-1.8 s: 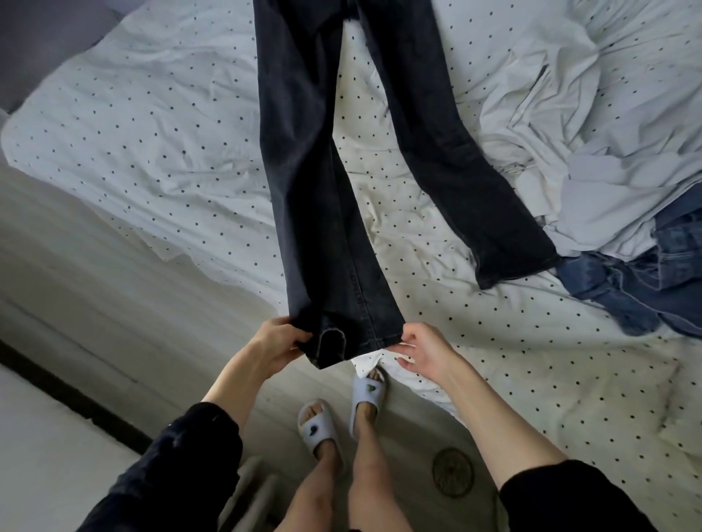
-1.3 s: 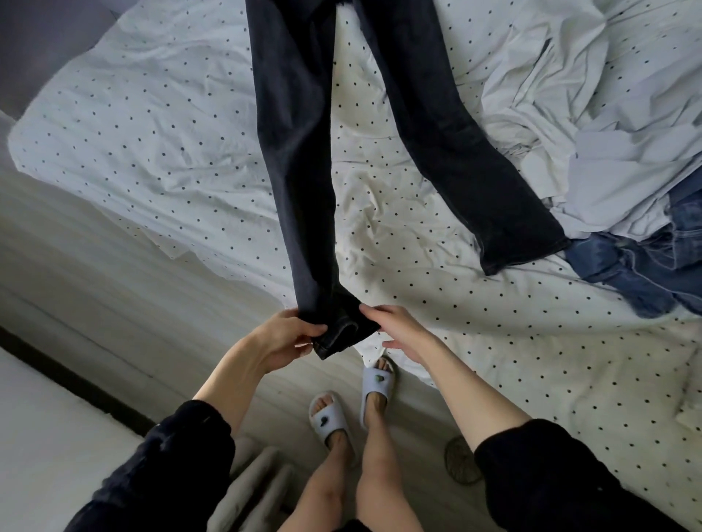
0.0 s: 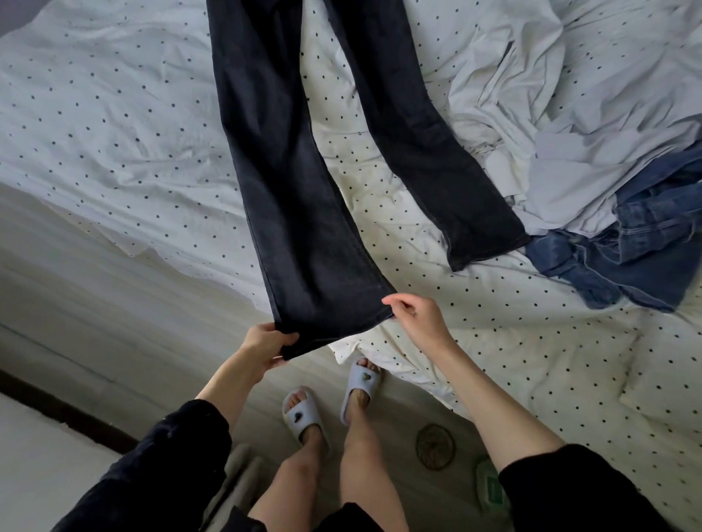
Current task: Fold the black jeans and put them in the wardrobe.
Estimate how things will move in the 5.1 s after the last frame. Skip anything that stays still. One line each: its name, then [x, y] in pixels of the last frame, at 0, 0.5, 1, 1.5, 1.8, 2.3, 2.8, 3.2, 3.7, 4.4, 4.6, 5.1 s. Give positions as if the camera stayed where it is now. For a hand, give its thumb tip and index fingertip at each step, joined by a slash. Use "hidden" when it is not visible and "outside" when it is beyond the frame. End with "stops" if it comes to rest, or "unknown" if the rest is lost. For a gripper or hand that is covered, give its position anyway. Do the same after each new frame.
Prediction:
black jeans: [267, 104] [282, 109] [285, 148] [288, 125] [295, 88] [393, 74] [407, 90] [398, 87] [388, 39] [333, 12] outside [363, 16]
left hand: [295, 337]/[295, 329] [349, 298]/[338, 296] [308, 290]/[271, 302] [326, 283]/[321, 289] [383, 241]/[374, 250] [495, 192]/[494, 194] [514, 217]/[510, 212] [484, 215]/[487, 220] [362, 76]/[371, 69] outside outside outside
right hand: [397, 302]/[381, 299] [469, 268]/[467, 268] [462, 256]/[460, 264] [371, 316]/[371, 285] [392, 276]/[393, 264] [497, 228]/[502, 219] [517, 239]/[510, 245] [511, 240]/[501, 257] [423, 64]/[420, 63] outside outside outside

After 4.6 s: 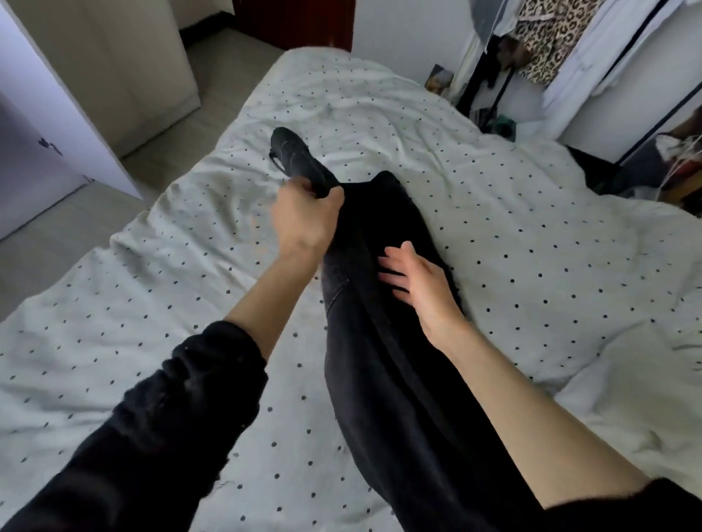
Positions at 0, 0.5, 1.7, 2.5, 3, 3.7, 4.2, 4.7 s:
black jeans: [400, 373] [421, 355] [430, 361] [409, 415] [360, 391] [406, 361] hidden hidden
left hand: [334, 189]/[328, 201] [344, 236]/[326, 247] [367, 234]/[366, 252] [346, 299]/[327, 276] [235, 259]/[236, 279] [281, 55]/[272, 23] unknown
right hand: [400, 243]/[380, 247] [439, 296]/[449, 290] [488, 348]/[491, 348] [366, 229]/[367, 233] [309, 248]/[330, 247] [411, 89]/[402, 102] unknown

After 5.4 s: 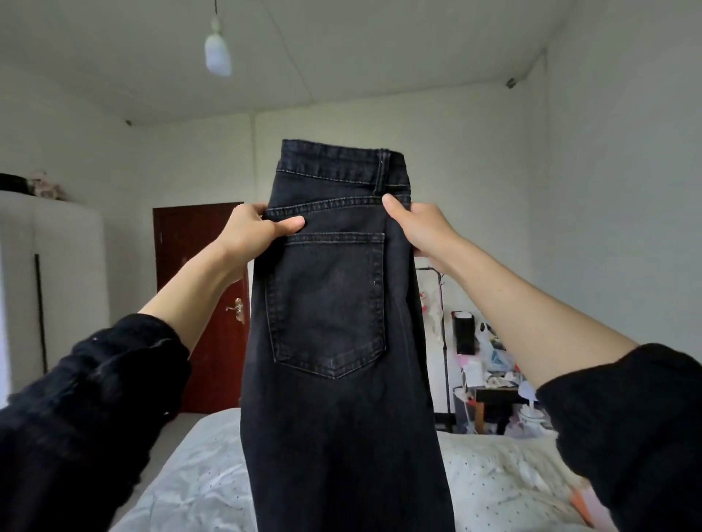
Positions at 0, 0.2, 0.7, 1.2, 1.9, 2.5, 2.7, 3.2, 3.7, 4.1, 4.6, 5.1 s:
black jeans: [340, 400] [316, 407] [267, 471] outside outside outside outside outside outside outside outside outside
left hand: [306, 220]/[301, 214] [281, 245]/[276, 238] [242, 359]/[236, 336] [252, 470]/[242, 455] outside outside outside outside outside outside outside outside
right hand: [382, 196]/[387, 225] [347, 219]/[358, 244] [294, 337]/[309, 345] [307, 463]/[308, 452] outside outside outside outside outside outside outside outside

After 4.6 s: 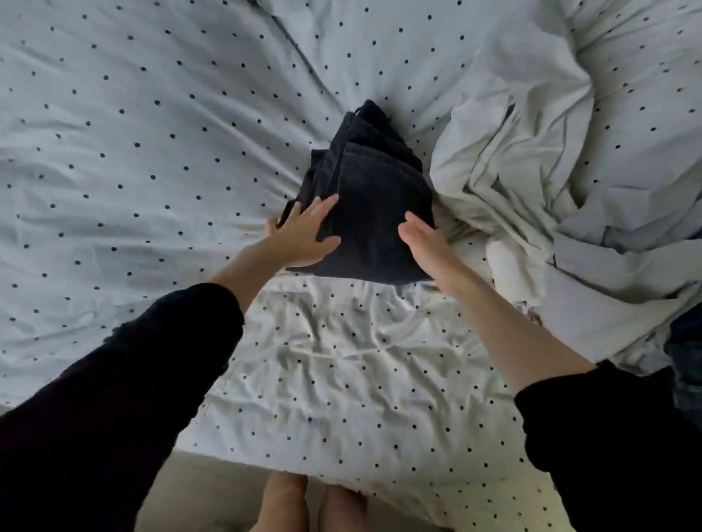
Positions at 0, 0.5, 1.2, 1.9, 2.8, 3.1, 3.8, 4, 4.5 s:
black jeans: [362, 208] [353, 212] [350, 209] [350, 211] [327, 268] [323, 285] [100, 342] outside outside
left hand: [342, 238]/[337, 194] [327, 237]/[324, 211] [344, 209]/[348, 180] [349, 163]/[317, 144] [272, 220]/[257, 223] [269, 260]/[260, 261] outside outside outside
right hand: [398, 223]/[404, 210] [353, 261]/[358, 233] [347, 223]/[360, 197] [385, 262]/[411, 247] [390, 268]/[399, 278] [396, 297]/[394, 299] [208, 223]/[221, 221] outside outside

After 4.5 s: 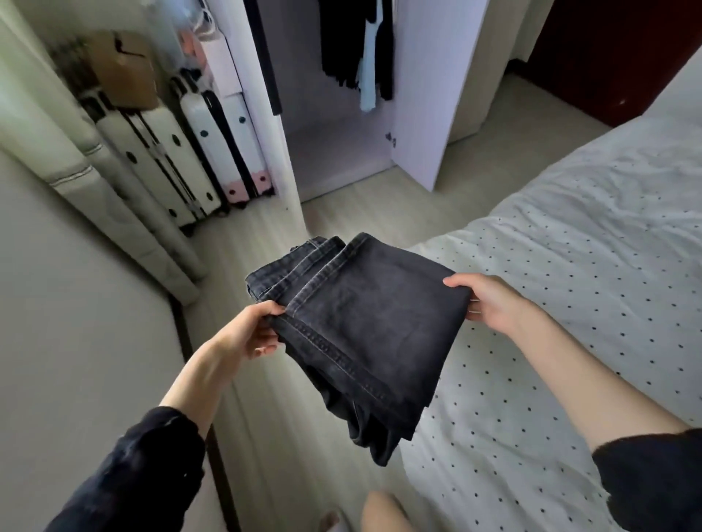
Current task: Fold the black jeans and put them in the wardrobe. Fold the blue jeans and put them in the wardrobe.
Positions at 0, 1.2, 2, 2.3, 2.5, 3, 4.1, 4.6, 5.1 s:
black jeans: [362, 329] [364, 39] outside outside outside outside outside hidden hidden
left hand: [285, 313]/[275, 321] outside/[320, 11] outside outside outside outside outside outside [336, 104]/[323, 116]
right hand: [443, 285]/[444, 284] outside outside outside outside outside outside outside [327, 94]/[317, 112]

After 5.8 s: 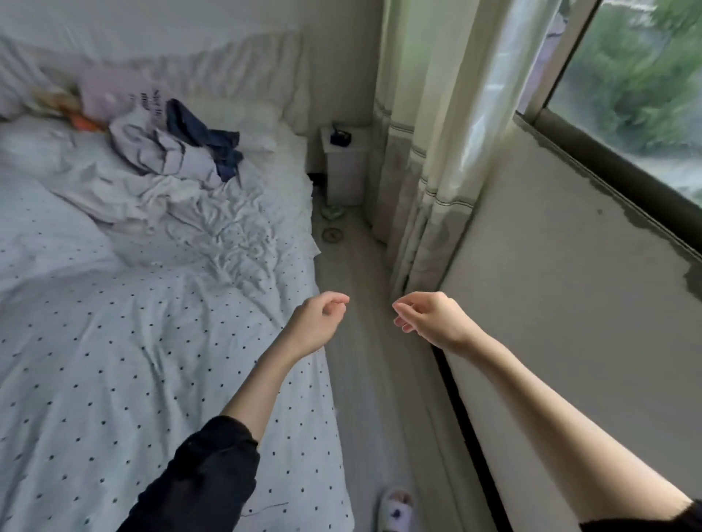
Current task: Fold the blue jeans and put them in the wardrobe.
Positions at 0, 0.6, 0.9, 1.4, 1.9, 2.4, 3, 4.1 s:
blue jeans: [208, 140] [208, 140] [208, 140] [208, 140] [203, 133] [205, 153] [210, 117] [202, 72]
left hand: [342, 303]/[351, 299] [310, 192]/[313, 191] [282, 152]/[283, 152] [219, 135]/[218, 138] [201, 142]/[200, 145] [199, 141]/[198, 144] [199, 87]/[197, 84] [153, 12]/[152, 14]
right hand: [398, 306]/[391, 315] [338, 170]/[332, 174] [298, 133]/[293, 140] [233, 122]/[232, 130] [202, 124]/[197, 120] [198, 128]/[203, 131] [195, 65]/[207, 73] outside

